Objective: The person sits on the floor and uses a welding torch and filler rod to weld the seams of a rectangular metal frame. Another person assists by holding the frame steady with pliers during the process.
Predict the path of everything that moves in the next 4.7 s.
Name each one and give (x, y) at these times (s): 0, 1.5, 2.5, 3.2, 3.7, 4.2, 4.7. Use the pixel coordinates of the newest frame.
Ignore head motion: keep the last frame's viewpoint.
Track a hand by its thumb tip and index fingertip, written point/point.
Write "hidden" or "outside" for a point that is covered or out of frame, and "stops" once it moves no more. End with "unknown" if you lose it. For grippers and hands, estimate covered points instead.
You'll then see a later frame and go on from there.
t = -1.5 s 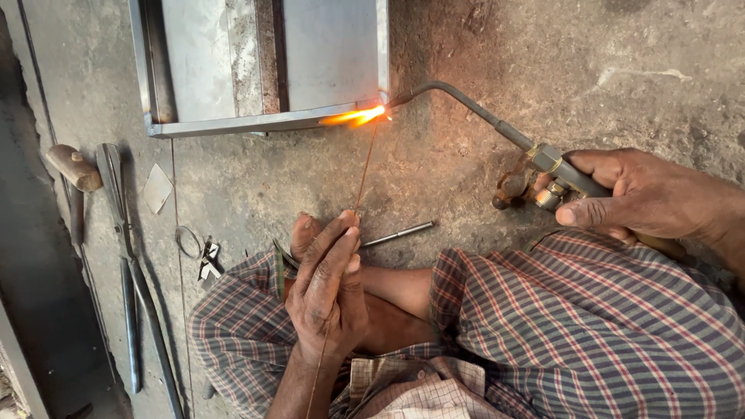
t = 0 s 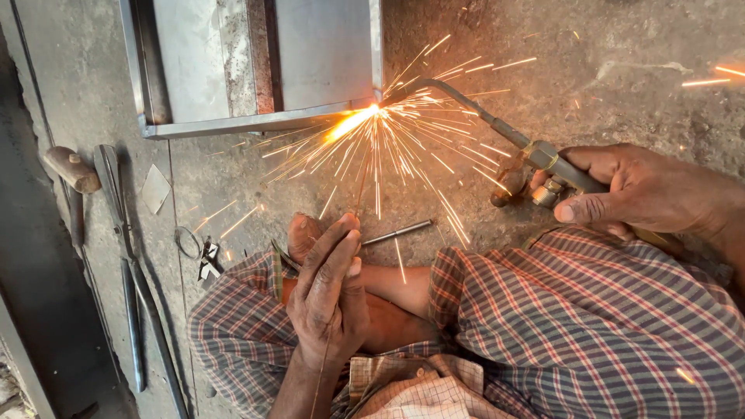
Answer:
left hand: (353, 258)/(354, 236) (353, 246)/(356, 226) (355, 245)/(359, 224) (358, 242)/(360, 222) (359, 240)/(362, 220) stops

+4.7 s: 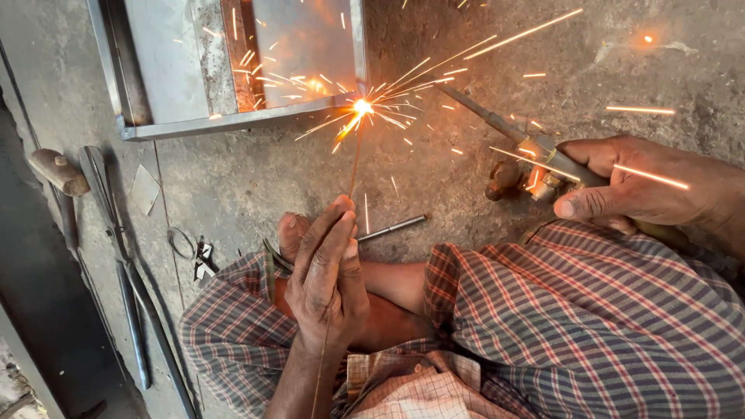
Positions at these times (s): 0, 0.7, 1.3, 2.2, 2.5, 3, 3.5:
right hand: (558, 207)/(552, 190) (556, 208)/(551, 192) (565, 220)/(566, 198) (558, 213)/(553, 190) (562, 215)/(559, 194) (557, 209)/(557, 189) (563, 211)/(561, 191)

